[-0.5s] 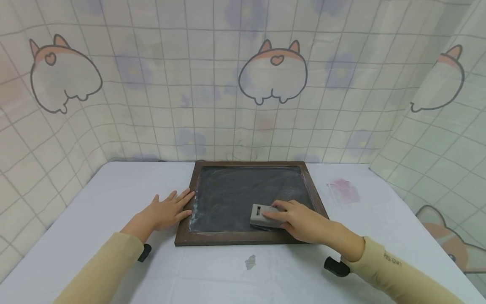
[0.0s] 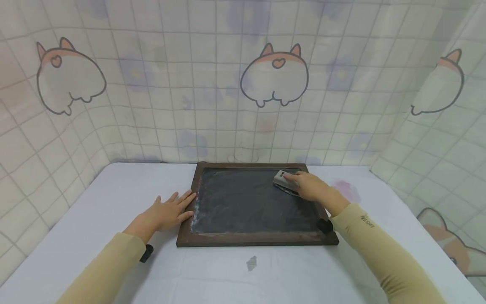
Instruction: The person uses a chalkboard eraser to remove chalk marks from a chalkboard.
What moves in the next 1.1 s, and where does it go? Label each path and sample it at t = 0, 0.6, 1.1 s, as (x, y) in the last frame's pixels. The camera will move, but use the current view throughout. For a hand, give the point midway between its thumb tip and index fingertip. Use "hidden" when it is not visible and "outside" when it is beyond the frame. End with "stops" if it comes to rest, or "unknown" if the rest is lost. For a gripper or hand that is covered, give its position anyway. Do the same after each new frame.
gray chalkboard eraser: (287, 182) (258, 185) hidden
right hand: (287, 180) (257, 187) unknown

